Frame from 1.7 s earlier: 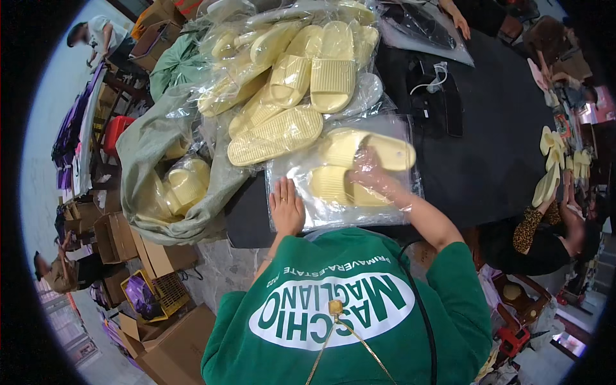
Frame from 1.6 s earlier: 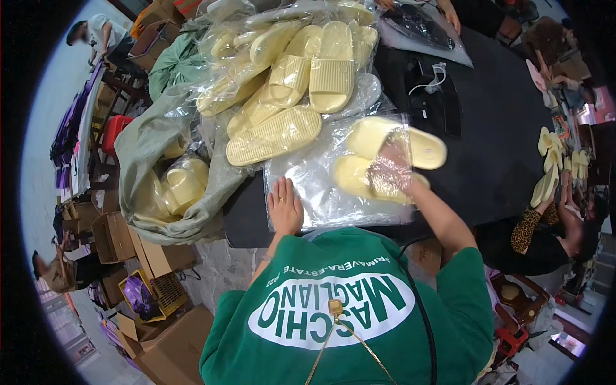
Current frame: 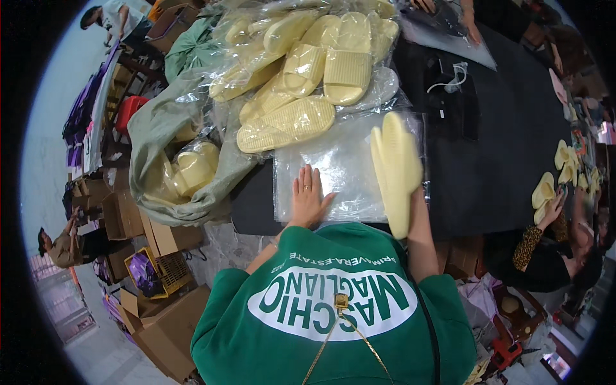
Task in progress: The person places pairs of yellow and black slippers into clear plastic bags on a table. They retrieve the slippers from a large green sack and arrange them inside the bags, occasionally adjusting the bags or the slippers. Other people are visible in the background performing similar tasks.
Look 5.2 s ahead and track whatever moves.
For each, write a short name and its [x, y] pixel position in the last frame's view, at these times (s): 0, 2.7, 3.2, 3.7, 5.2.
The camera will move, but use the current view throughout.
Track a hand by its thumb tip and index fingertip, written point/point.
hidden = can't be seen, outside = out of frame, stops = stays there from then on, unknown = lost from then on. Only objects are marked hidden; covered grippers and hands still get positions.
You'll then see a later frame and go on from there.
pair of yellow slippers: [397, 171] hidden [311, 175] [386, 157] [347, 168]
left hand: [333, 194]/[315, 170] [288, 126]/[279, 125] [308, 189]/[303, 176] [308, 178]/[296, 160] [302, 192]/[288, 175]

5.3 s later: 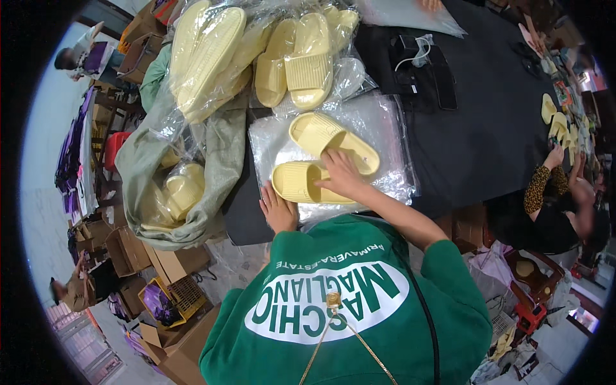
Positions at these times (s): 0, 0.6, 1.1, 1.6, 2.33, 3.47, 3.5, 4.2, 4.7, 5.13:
pair of yellow slippers: [325, 162] [376, 134] [543, 158] stops
pair of yellow slippers: [295, 61] [295, 61] [295, 61] [295, 61] [295, 61] [292, 62] [293, 61] [304, 122] [318, 165] [320, 166]
clear plastic bag: [295, 61] [295, 61] [295, 61] [295, 61] [295, 61] [292, 60] [293, 59] [310, 118] [331, 164] [331, 165]
left hand: [290, 196]/[272, 183] [290, 197]/[273, 183] [283, 194]/[262, 184] [269, 184]/[253, 178] [267, 184]/[266, 181] [305, 105]/[312, 109] [305, 102]/[313, 108] [277, 167]/[277, 153] [269, 183]/[274, 182] [275, 186]/[273, 182]
right hand: [321, 178]/[323, 158] [396, 147]/[397, 131] [439, 151]/[442, 138] [384, 173]/[402, 161] [381, 178]/[400, 159] [378, 181]/[383, 163] [377, 183]/[383, 165] [388, 178]/[396, 157] [409, 154]/[412, 149] [407, 179]/[401, 177]

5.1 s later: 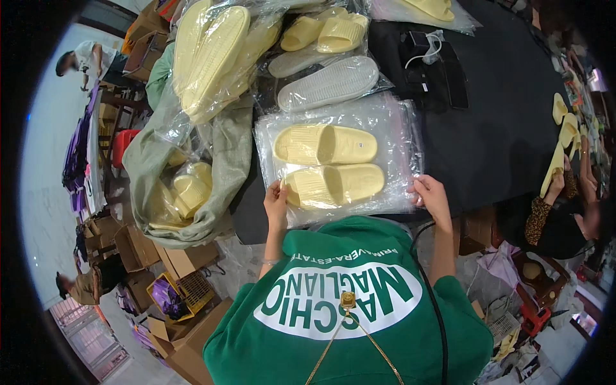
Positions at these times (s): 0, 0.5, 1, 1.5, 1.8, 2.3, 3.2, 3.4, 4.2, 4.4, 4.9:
pair of yellow slippers: [329, 166] [329, 164] [322, 161] [390, 143] [485, 130] [312, 177] [386, 141] [384, 140] [376, 144] [361, 144] [342, 147]
clear plastic bag: [341, 166] [340, 164] [339, 163] [331, 163] [340, 163] [380, 127] [335, 167] stops
left hand: [284, 186]/[282, 181] [287, 186]/[285, 181] [277, 185]/[281, 183] [259, 193]/[263, 199] [268, 192]/[271, 194] [305, 189]/[289, 169] [317, 173]/[300, 155] [315, 139]/[306, 120] unknown
right hand: [417, 181]/[412, 178] [383, 181]/[373, 176] [325, 169]/[323, 153] [392, 154]/[388, 146] [495, 141]/[500, 126] [340, 169]/[331, 153] [389, 142]/[393, 130] [389, 143]/[393, 129] [380, 141]/[382, 134] [362, 144]/[363, 138] [340, 154]/[334, 147]

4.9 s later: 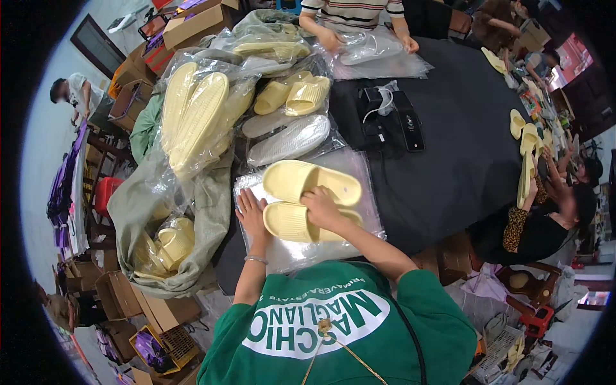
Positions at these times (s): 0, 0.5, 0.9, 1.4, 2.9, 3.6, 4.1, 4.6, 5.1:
pair of yellow slippers: [311, 201] [306, 195] [306, 195] [306, 195] [346, 184] [511, 153] [492, 148] stops
left hand: [263, 201]/[248, 190] [261, 202]/[247, 191] [271, 242]/[261, 228] [283, 248]/[268, 234] stops
right hand: [309, 207]/[304, 202] [355, 212]/[355, 199] [380, 233]/[385, 229] [381, 246]/[386, 244] [347, 188]/[350, 185] [509, 136]/[528, 127] [552, 112]/[565, 107] [541, 106]/[553, 102] [548, 114]/[555, 101]

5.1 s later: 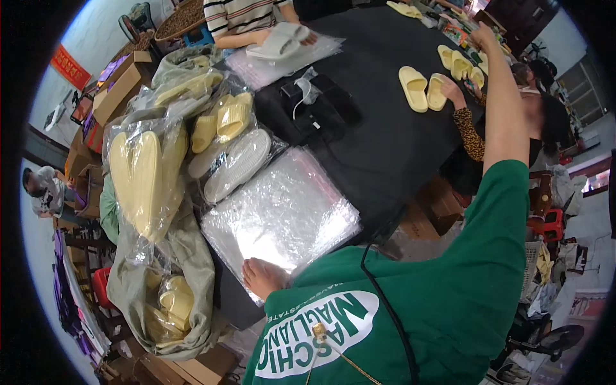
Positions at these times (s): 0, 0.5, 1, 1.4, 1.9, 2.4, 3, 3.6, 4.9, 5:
pair of white slippers: [230, 162] [230, 162] [231, 161] [224, 147] [243, 185] [273, 204] [269, 210] [265, 229] stops
clear plastic bag: [233, 163] [233, 163] [234, 161] [225, 145] [240, 178] [277, 208] [274, 212] [271, 225] stops
left hand: [265, 268]/[251, 260] [244, 221]/[225, 216] [240, 189]/[227, 167] [196, 161]/[191, 149] [240, 242]/[248, 240] [248, 249]/[237, 245] [233, 241]/[232, 245] [242, 275]/[247, 278] [263, 273]/[243, 263] [269, 272]/[245, 265]
right hand: [473, 34]/[476, 19] [367, 115]/[360, 105] [296, 229]/[286, 218] [294, 226]/[287, 210] [290, 169]/[289, 147] [313, 194]/[317, 179] [316, 189]/[330, 175] [297, 191]/[302, 198] [304, 198]/[292, 199] [291, 223]/[279, 211]

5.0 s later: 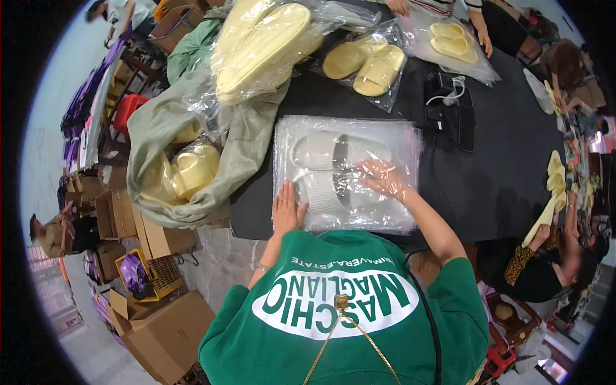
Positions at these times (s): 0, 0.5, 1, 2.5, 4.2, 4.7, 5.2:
pair of white slippers: [340, 171] [342, 174] [460, 163] [383, 158] [364, 163] [370, 161] [369, 160]
left hand: [303, 206]/[289, 185] [314, 216]/[301, 191] [321, 217]/[305, 189] [313, 145]/[306, 128] [295, 188]/[276, 175] stops
right hand: [363, 182]/[359, 164] [345, 181]/[337, 171] [459, 169]/[457, 162] [377, 163]/[384, 152] [358, 167]/[361, 157] [365, 163]/[372, 151] [367, 164]/[371, 156]

